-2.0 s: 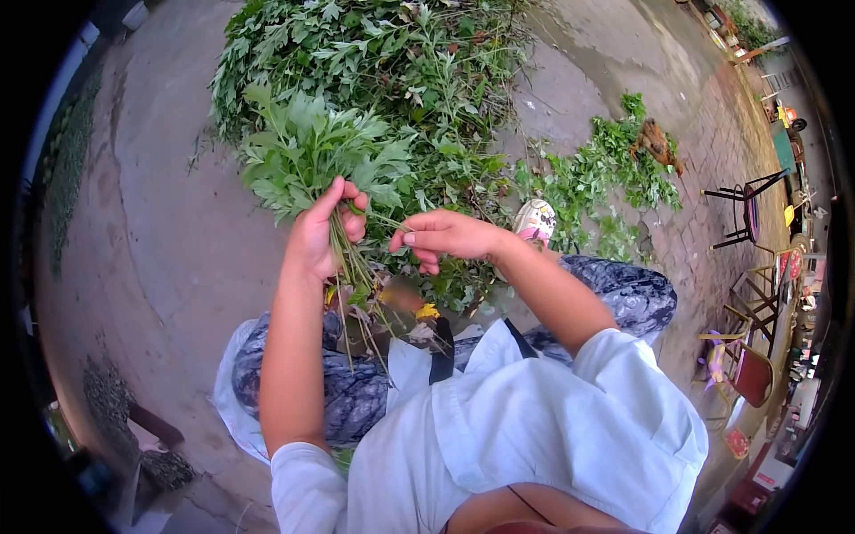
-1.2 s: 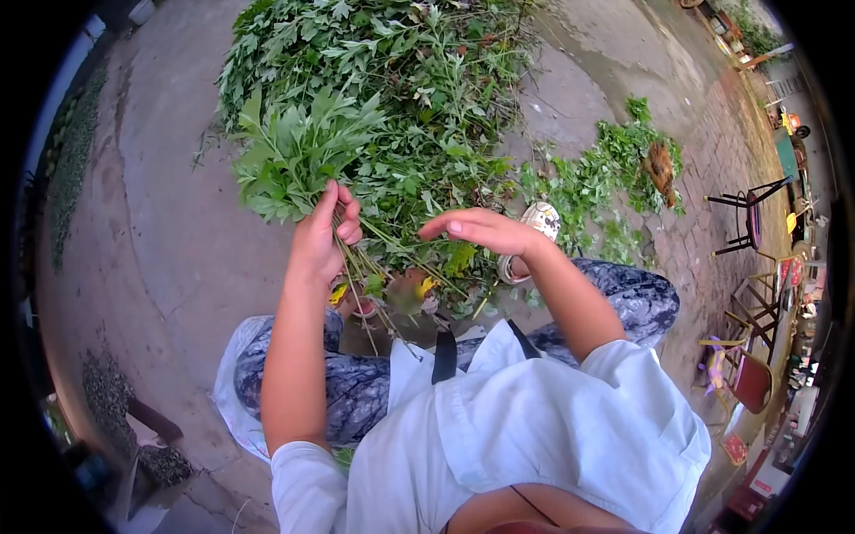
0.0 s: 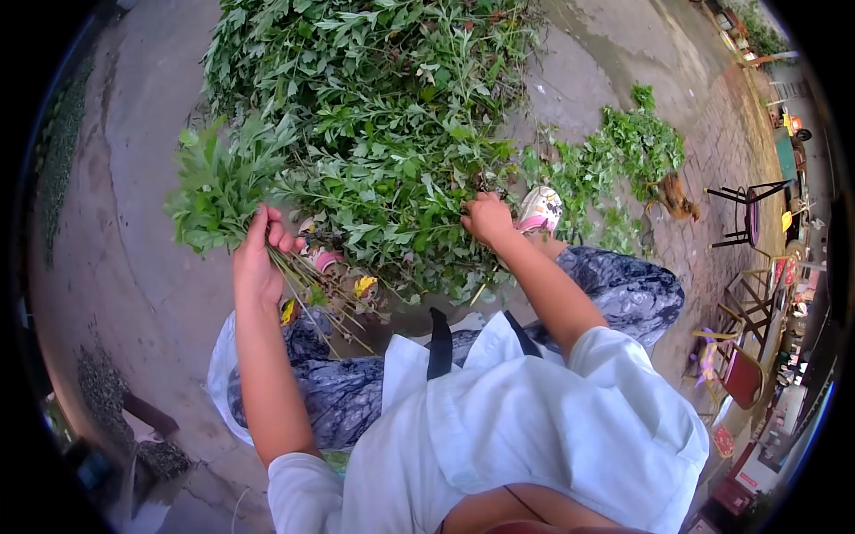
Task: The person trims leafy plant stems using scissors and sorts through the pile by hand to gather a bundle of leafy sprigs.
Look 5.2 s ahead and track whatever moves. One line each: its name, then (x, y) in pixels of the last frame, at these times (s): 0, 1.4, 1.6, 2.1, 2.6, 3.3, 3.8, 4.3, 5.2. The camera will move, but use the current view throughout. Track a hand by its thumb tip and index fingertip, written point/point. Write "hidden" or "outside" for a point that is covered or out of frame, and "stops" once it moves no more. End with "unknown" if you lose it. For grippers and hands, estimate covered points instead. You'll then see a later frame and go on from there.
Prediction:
bundle of leafy green sprigs: (235, 200) (259, 188) (264, 186) (273, 183) (348, 172) (392, 155) (356, 133) (315, 128) (371, 124)
long-stemmed leafy sprig: hidden (480, 143) (477, 146) (443, 156) (435, 177) (439, 210) (425, 198) (400, 191) (430, 190)
left hand: (260, 206)/(274, 217) (288, 200)/(303, 209) (293, 200)/(308, 207) (306, 198)/(320, 199) (379, 200)/(397, 199) (418, 175)/(424, 195) (375, 152)/(379, 176) (337, 144)/(342, 167) (403, 148)/(417, 165)
right hand: (467, 217)/(470, 210) (489, 170)/(488, 167) (490, 165)/(490, 162) (453, 181)/(455, 177) (448, 200)/(446, 189) (461, 235)/(459, 224) (471, 217)/(435, 209) (502, 244)/(492, 238) (450, 230)/(435, 236)

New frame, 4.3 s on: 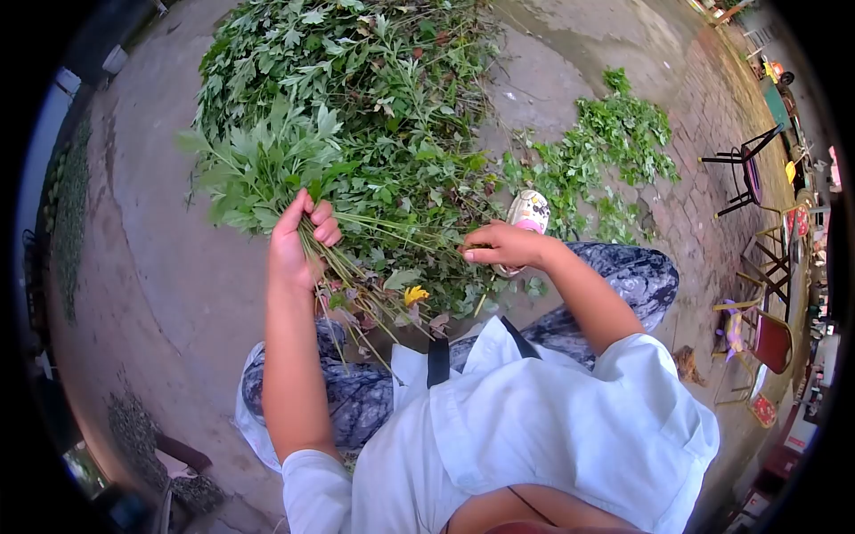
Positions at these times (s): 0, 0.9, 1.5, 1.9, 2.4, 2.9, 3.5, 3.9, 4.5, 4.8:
bundle of leafy green sprigs: (278, 180) (318, 169) (278, 182) (248, 198) (230, 239) (194, 250) (196, 246) (313, 212) (334, 190) (303, 189)
long-stemmed leafy sprig: (361, 219) (377, 214) (357, 220) (348, 229) hidden hidden hidden hidden hidden hidden
small pale green sprig: hidden hidden hidden hidden hidden (422, 186) (459, 216) (417, 207) (418, 210) hidden
left hand: (298, 190)/(304, 208) (346, 184)/(363, 195) (313, 186)/(332, 191) (276, 204)/(292, 207) (252, 245)/(260, 261) (221, 252)/(230, 261) (228, 246)/(237, 255) (341, 234)/(357, 228) (366, 210)/(379, 224) (337, 209)/(348, 222)
right hand: (468, 251)/(461, 247) (400, 244)/(394, 252) (424, 179)/(409, 226) (442, 191)/(420, 236) (449, 251)/(457, 243) (440, 198)/(439, 197) (478, 211)/(476, 211) (457, 187)/(442, 186) (456, 181)/(451, 178) (575, 174)/(567, 169)

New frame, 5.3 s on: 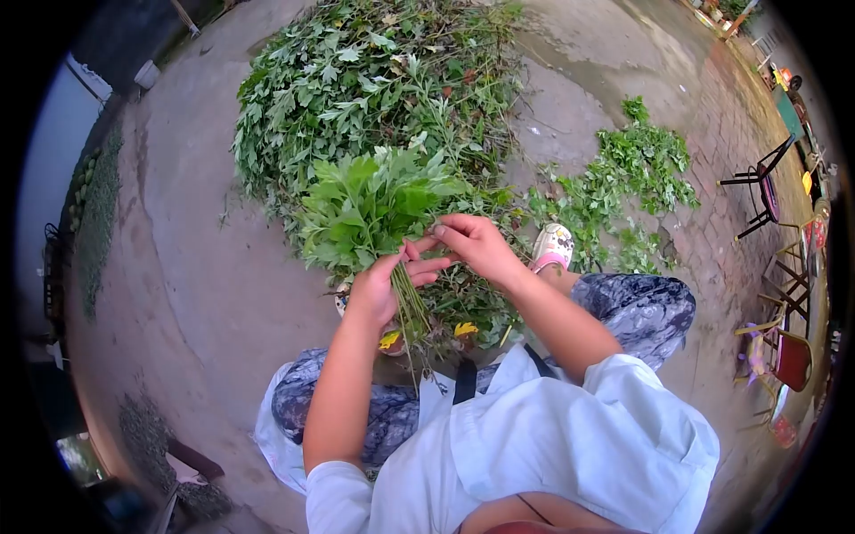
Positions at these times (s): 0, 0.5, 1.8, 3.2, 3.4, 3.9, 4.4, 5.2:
bundle of leafy green sprigs: (377, 216) (350, 223) (317, 224) (304, 241) (292, 245) (301, 240) (315, 234) (403, 222)
broad-leaved green sprig: hidden hidden hidden hidden hidden (495, 285) (487, 244) (484, 203)
left hand: (395, 238)/(408, 256) (394, 243)/(394, 249) (358, 239)/(364, 238) (341, 257)/(345, 259) (327, 256)/(336, 256) (331, 250)/(343, 251) (351, 248)/(361, 249) (430, 257)/(428, 257)
right hand: (443, 226)/(429, 229) (420, 269)/(410, 274) (582, 189)/(570, 177) (445, 276)/(455, 273) (454, 258)/(457, 253) (495, 300)/(504, 297) (496, 271)/(495, 271) (449, 261)/(442, 261)

